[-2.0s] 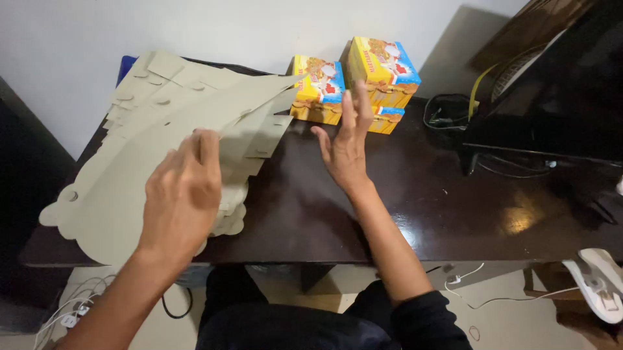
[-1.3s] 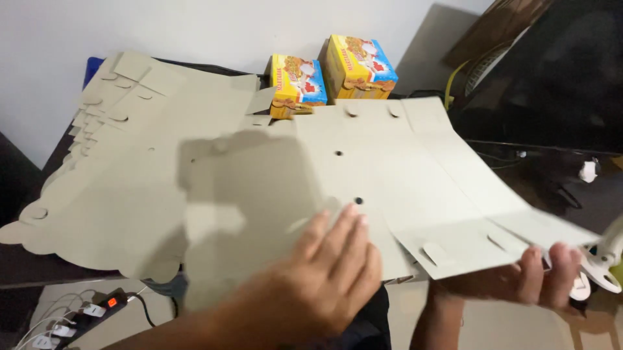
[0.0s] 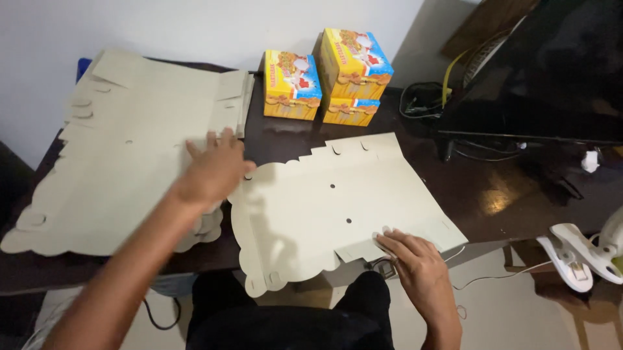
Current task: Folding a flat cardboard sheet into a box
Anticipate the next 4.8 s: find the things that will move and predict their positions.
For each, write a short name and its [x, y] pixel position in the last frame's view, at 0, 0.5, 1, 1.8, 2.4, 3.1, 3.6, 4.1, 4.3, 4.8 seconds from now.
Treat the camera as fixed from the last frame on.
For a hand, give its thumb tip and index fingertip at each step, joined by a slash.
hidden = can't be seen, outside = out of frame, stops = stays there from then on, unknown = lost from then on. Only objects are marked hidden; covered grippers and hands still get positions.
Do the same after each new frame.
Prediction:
die-cut cardboard box sheet: [341, 209] [346, 205] [340, 200] [339, 194] [349, 190] [339, 194] [331, 190] [331, 191] [331, 190] [328, 196]
left hand: [251, 163]/[238, 145] [372, 281]/[371, 271] [346, 235]/[348, 217] [355, 232]/[355, 196] [366, 250]/[372, 228] [355, 238]/[347, 239] [340, 239]/[343, 216] [344, 247]/[342, 215] [345, 247]/[342, 216] [363, 254]/[342, 222]
right hand: [389, 256]/[378, 235] [376, 231]/[380, 231] [377, 234]/[374, 206] [426, 282]/[410, 233] [423, 256]/[418, 250] [423, 264]/[424, 236] [425, 234]/[456, 204] [425, 234]/[443, 228] [425, 235]/[443, 230] [421, 232]/[452, 223]

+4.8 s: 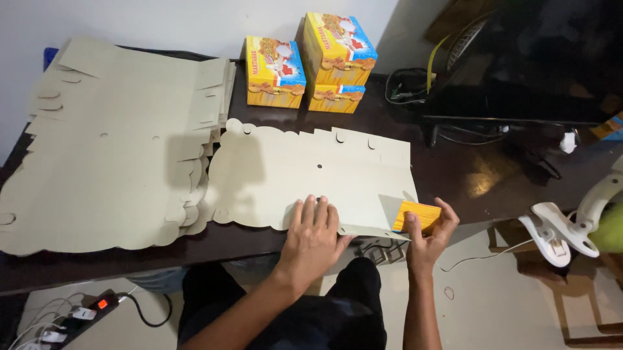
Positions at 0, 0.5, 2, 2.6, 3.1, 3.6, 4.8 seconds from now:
left hand: [354, 237]/[332, 207] [356, 219]/[338, 178] [386, 193]/[397, 188] [382, 205]/[401, 195] [381, 207]/[409, 194] [387, 204]/[407, 196] [382, 220]/[394, 206]
right hand: [409, 214]/[439, 203] [414, 211]/[426, 192] [390, 235]/[400, 213] [402, 209]/[396, 210] [404, 204]/[397, 207] [401, 206]/[395, 209] [387, 224]/[407, 190]

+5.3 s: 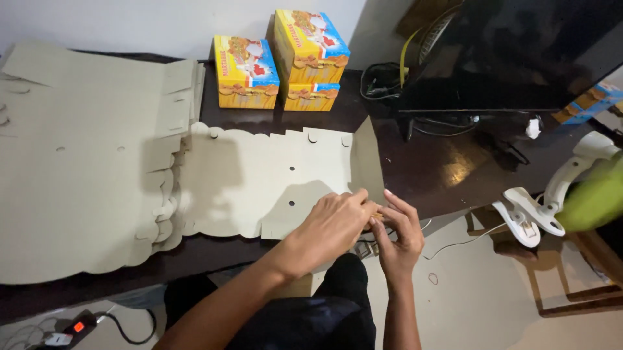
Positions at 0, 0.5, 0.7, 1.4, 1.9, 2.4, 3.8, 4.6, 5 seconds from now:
die-cut cardboard box sheet: [288, 185] [291, 190] [292, 191] [299, 181] [298, 179] [295, 182] [317, 156] [327, 160] [319, 161]
left hand: [358, 218]/[363, 219] [357, 228]/[373, 226] [374, 237]/[382, 227] [318, 261]/[336, 199] [298, 229]/[311, 216] [307, 210]/[314, 211] [353, 197]/[354, 201] [379, 216]/[367, 214] [371, 225]/[353, 222]
right hand: [370, 217]/[377, 208] [378, 231]/[383, 216] [377, 236]/[387, 214] [381, 207]/[389, 188] [339, 212]/[336, 192] [349, 211]/[343, 211] [347, 230]/[345, 232] [339, 228]/[339, 234] [339, 226]/[345, 234]

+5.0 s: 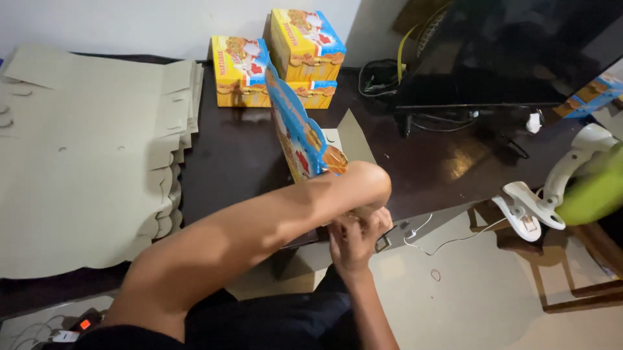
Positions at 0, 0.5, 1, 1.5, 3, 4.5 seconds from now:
die-cut cardboard box sheet: [316, 154] [328, 160] [331, 169] [325, 159] [274, 146] [274, 155]
left hand: [369, 217]/[351, 214] [332, 233]/[327, 230] [327, 211]/[318, 204] [297, 199]/[298, 198] [314, 229]/[304, 229] [286, 216]/[285, 214]
right hand: [334, 214]/[340, 222] [331, 221]/[340, 234] [403, 190]/[417, 183] [382, 177]/[413, 148] [310, 236]/[305, 210] [320, 232]/[302, 227]

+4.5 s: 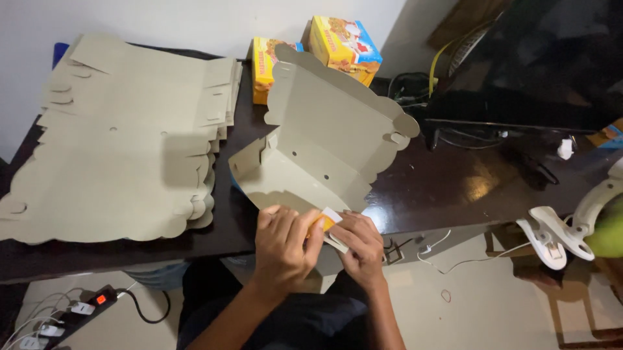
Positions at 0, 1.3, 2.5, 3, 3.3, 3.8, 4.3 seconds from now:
die-cut cardboard box sheet: [311, 156] [319, 149] [319, 140] [324, 142] [322, 141] [314, 135] [313, 133]
left hand: [320, 216]/[319, 214] [312, 215]/[332, 194] [310, 211]/[316, 197] [318, 218]/[322, 201] [333, 227]/[323, 193] [317, 213]/[315, 194] [317, 216]/[313, 195]
right hand: [347, 236]/[329, 229] [315, 228]/[311, 221] [316, 209]/[314, 205] [324, 204]/[322, 204] [319, 213]/[321, 203] [315, 209]/[310, 205] [314, 209]/[308, 207]

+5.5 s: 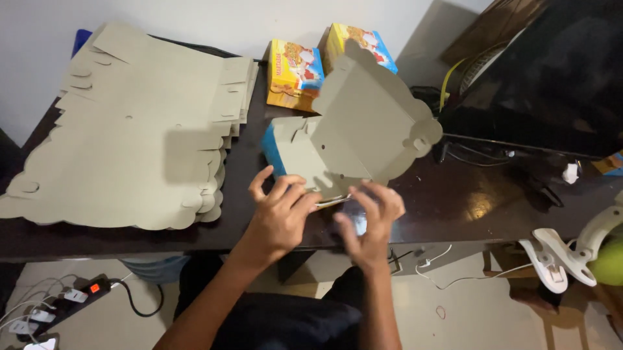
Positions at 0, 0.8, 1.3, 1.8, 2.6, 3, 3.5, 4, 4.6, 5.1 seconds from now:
die-cut cardboard box sheet: [339, 146] [347, 149] [351, 146] [337, 154] [343, 157] [336, 165] [358, 166] [357, 164] [355, 160] [356, 156]
left hand: [316, 202]/[320, 199] [314, 195]/[314, 199] [360, 190]/[349, 193] [350, 194]/[347, 198] [363, 206]/[354, 212] [361, 219]/[353, 219] [349, 225]/[352, 229] [344, 217]/[346, 206] [361, 210]/[348, 210] [399, 204]/[385, 170]
right hand: [338, 215]/[353, 189] [354, 206]/[355, 188] [355, 211]/[352, 208] [360, 213]/[358, 214] [366, 210]/[365, 217] [363, 224]/[393, 215] [400, 204]/[411, 189] [384, 199]/[392, 184] [349, 227]/[373, 182] [356, 223]/[371, 187]

